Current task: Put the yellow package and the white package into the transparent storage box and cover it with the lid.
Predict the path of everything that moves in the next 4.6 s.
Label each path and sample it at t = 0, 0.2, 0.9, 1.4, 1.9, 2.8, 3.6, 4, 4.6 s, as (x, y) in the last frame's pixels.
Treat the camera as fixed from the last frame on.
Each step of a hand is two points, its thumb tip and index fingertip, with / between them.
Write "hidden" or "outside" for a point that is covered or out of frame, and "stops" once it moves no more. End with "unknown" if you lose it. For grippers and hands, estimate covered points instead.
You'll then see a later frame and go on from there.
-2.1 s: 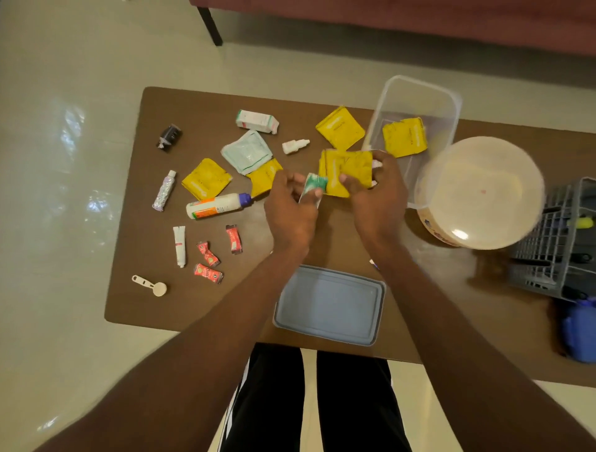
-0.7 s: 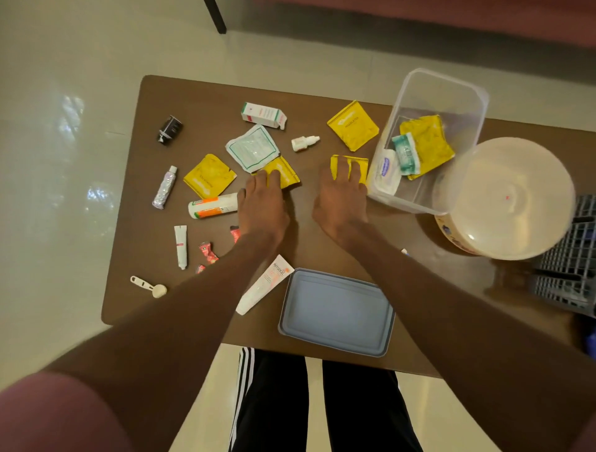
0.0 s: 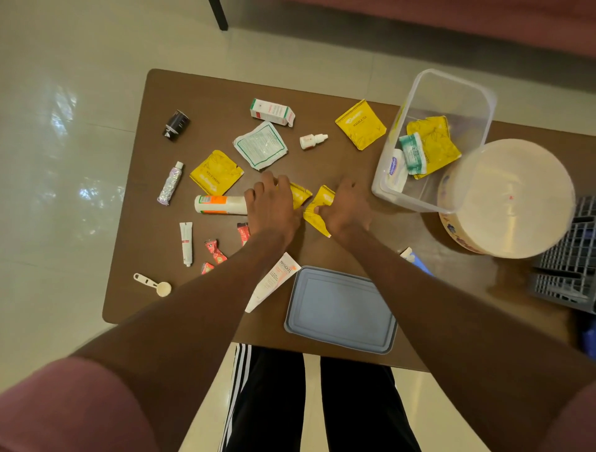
yellow sachet: (321, 210) (328, 198) (445, 142) (419, 181) stops
yellow sachet: (297, 194) (294, 188) (415, 129) (406, 204) stops
small white and green carton: (272, 112) (272, 112) (272, 112) (272, 112) (272, 112) (275, 112) (405, 146) (415, 168) (408, 174)
small white dropper bottle: (313, 141) (313, 141) (313, 141) (313, 141) (313, 141) (302, 142) (439, 109) (424, 142) (419, 154)
left hand: (297, 204)/(282, 189) (290, 193)/(282, 185) (416, 142)/(409, 130) (414, 179)/(398, 184) (371, 172)/(380, 164) (260, 138)/(263, 111) (416, 158)/(411, 116) (422, 171)/(418, 149) (271, 167)/(268, 150)
right hand: (317, 207)/(341, 188) (325, 190)/(343, 180) (463, 139)/(469, 127) (436, 149)/(435, 146) (408, 134)/(396, 130) (313, 149)/(308, 138) (436, 107)/(438, 98) (433, 135)/(437, 123) (331, 127)/(331, 103)

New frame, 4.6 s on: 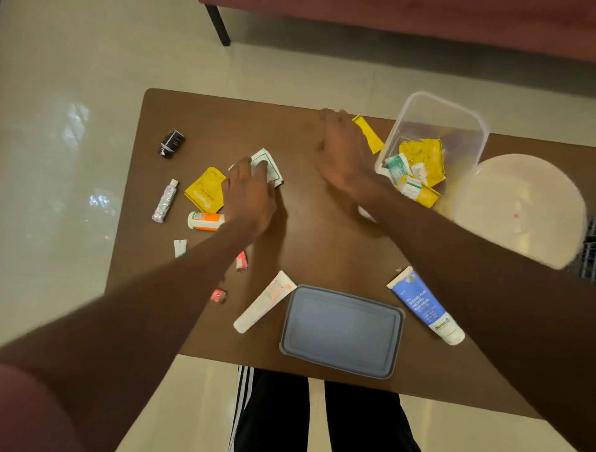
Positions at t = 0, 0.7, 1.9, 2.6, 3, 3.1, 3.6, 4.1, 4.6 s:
yellow sachet: (367, 135) (317, 165) (434, 136) (429, 158) stops
yellow sachet: (207, 190) (207, 190) (207, 190) (207, 190) (207, 190) (207, 190) (212, 188) (243, 166) (259, 225)
white sachet with green border: (264, 169) (268, 194) (415, 182) (415, 197) stops
left hand: (267, 185)/(264, 168) (267, 200)/(260, 174) (403, 183)/(414, 161) (322, 203)/(318, 189) (181, 214)/(179, 206) (154, 223)/(150, 216) (160, 210)/(149, 205) (146, 233)/(144, 222) (216, 294)/(216, 285)
right hand: (326, 145)/(326, 121) (313, 194)/(323, 152) (458, 163)/(458, 151) (355, 179)/(351, 164) (258, 202)/(259, 198) (235, 202)/(238, 192) (207, 209)/(234, 180) (238, 181)/(251, 166) (249, 231)/(267, 205)

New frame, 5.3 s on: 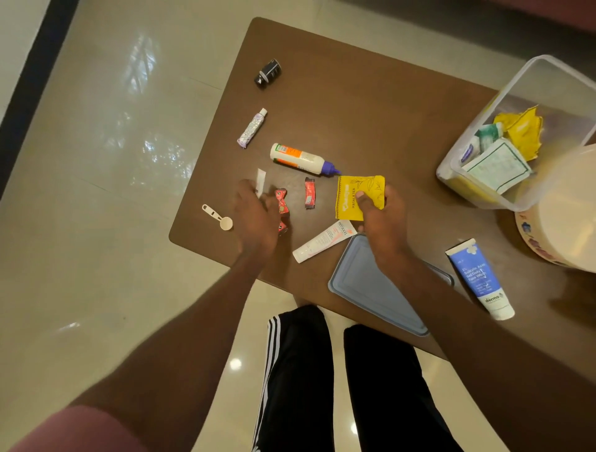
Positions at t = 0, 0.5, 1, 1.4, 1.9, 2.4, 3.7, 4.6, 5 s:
yellow sachet: (359, 198) (379, 205) (421, 180) (580, 109) (546, 119) (550, 127) stops
small white tube: (260, 184) (304, 187) (358, 191) (504, 102) (499, 127) (494, 148) stops
white tube with orange print: (324, 240) (333, 233) (370, 183) (520, 100) (518, 109) (507, 137) stops
blue and white tube: (480, 279) (480, 279) (480, 279) (480, 279) (480, 279) (480, 279) (488, 261) (485, 263) (580, 209)
left hand: (266, 198)/(258, 192) (331, 245)/(321, 228) (388, 197)/(363, 177) (545, 123)/(508, 102) (531, 137)/(520, 116) (449, 213)/(450, 198) (338, 260)/(338, 248) (385, 251)/(388, 234) (418, 224)/(421, 195)
right hand: (359, 188)/(362, 190) (381, 198)/(382, 199) (433, 173)/(450, 157) outside (577, 114)/(590, 102) (556, 198)/(553, 184) (488, 282)/(501, 273) (482, 291)/(503, 271) (525, 226)/(576, 215)

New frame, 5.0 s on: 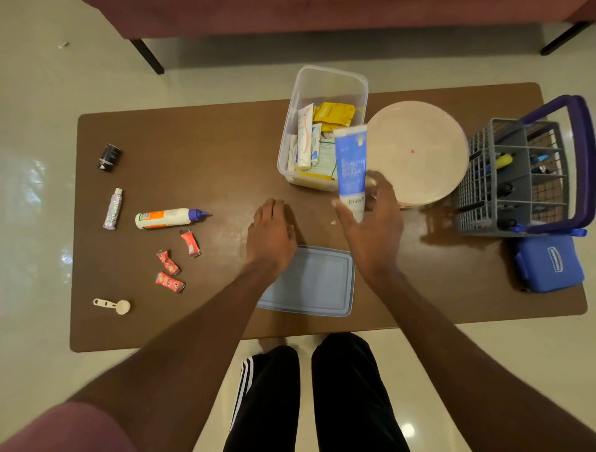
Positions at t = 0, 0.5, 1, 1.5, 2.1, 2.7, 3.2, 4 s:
blue and white tube: (351, 171) (326, 126) (323, 134) (323, 134) (323, 134) hidden hidden hidden
blue-grey rectangular lid: (304, 281) (304, 281) (304, 281) (300, 280) (302, 168) (338, 122) (329, 134) (314, 162)
transparent storage box: (323, 128) (323, 128) (323, 128) (323, 128) (323, 128) (323, 128) (323, 128) (314, 164)
left hand: (287, 227)/(279, 203) (289, 222)/(280, 193) (259, 236)/(250, 233) (257, 257)/(249, 264) (225, 140)/(238, 156) (321, 169)/(317, 139) (304, 148)/(290, 137) (279, 117)/(275, 125)
right hand: (335, 197)/(365, 173) (317, 147)/(333, 126) (365, 217)/(370, 215) (345, 257)/(350, 259) (384, 135)/(367, 161) (370, 109)/(376, 109) (364, 109)/(367, 111) (337, 109)/(331, 98)

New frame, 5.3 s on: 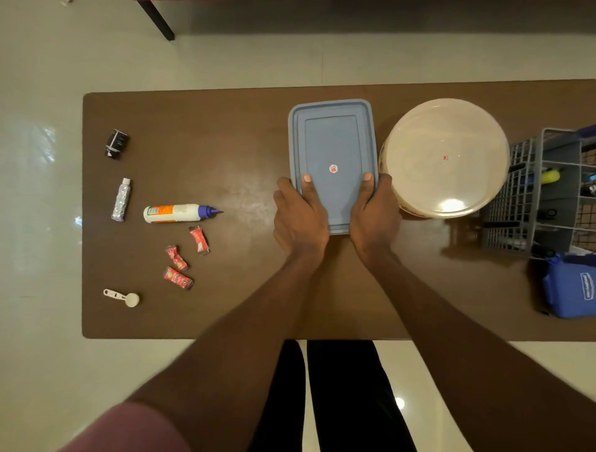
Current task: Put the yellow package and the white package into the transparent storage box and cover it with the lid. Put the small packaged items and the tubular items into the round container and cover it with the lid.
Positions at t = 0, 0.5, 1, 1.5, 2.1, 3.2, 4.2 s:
blue-grey rectangular lid: (333, 169) (332, 170) (279, 154) stops
transparent storage box: (333, 173) (331, 176) (280, 160) stops
round cream container: (443, 159) (443, 159) (443, 159) (443, 161) (385, 207) (366, 243) (367, 248)
round translucent lid: (445, 158) (445, 158) (445, 158) (447, 158) (386, 206) (366, 242) (416, 133)
left hand: (307, 178)/(298, 190) (300, 180)/(296, 195) (236, 178)/(229, 177) (388, 208)/(390, 192) (355, 245)/(330, 211) (343, 256)/(309, 248) (397, 153)/(380, 132)
right hand: (370, 176)/(370, 186) (367, 177)/(366, 187) (313, 164)/(316, 175) (453, 194)/(464, 223) (421, 255)/(441, 242) (426, 238)/(432, 232) (453, 180)/(464, 171)

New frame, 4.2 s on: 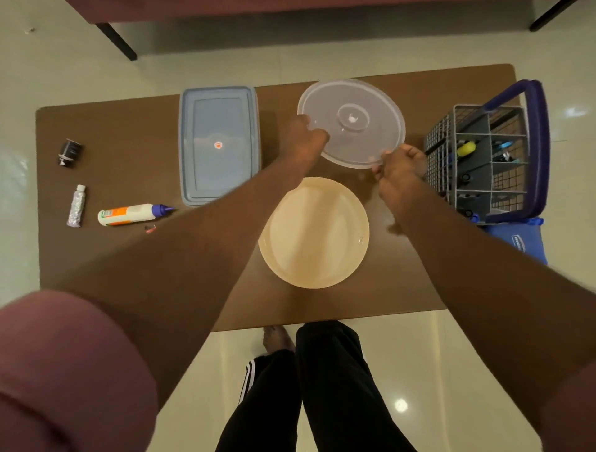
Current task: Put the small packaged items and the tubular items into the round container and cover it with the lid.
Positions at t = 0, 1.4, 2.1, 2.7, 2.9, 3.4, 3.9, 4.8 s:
small white measuring spoon: hidden (70, 304) (103, 259) (144, 255) (159, 263) (255, 230) (303, 235) (265, 244)
red wrapped candy: (150, 228) (150, 228) (150, 228) (158, 245) (178, 260) (291, 224) (324, 216) (324, 216)
red wrapped candy: (134, 258) (134, 258) (134, 258) (151, 256) (164, 257) (260, 221) (299, 219) (299, 219)
red wrapped candy: hidden (137, 275) (151, 259) (162, 246) (181, 261) (282, 218) (310, 213) (310, 213)
white glue bottle with blue cap: (134, 214) (134, 214) (134, 214) (134, 214) (134, 214) (134, 214) (134, 214) (122, 216)
left hand: (326, 136)/(311, 120) (87, 329)/(82, 302) (105, 266)/(98, 257) (147, 268)/(140, 254) (163, 273)/(164, 260) (260, 243)/(255, 221) (303, 252)/(289, 217) (74, 237)/(75, 226)
right hand: (385, 159)/(394, 150) (137, 281)/(145, 268) (147, 272)/(145, 263) (158, 258)/(158, 238) (173, 269)/(170, 257) (274, 225)/(276, 215) (333, 220)/(327, 209) (128, 234)/(116, 207)

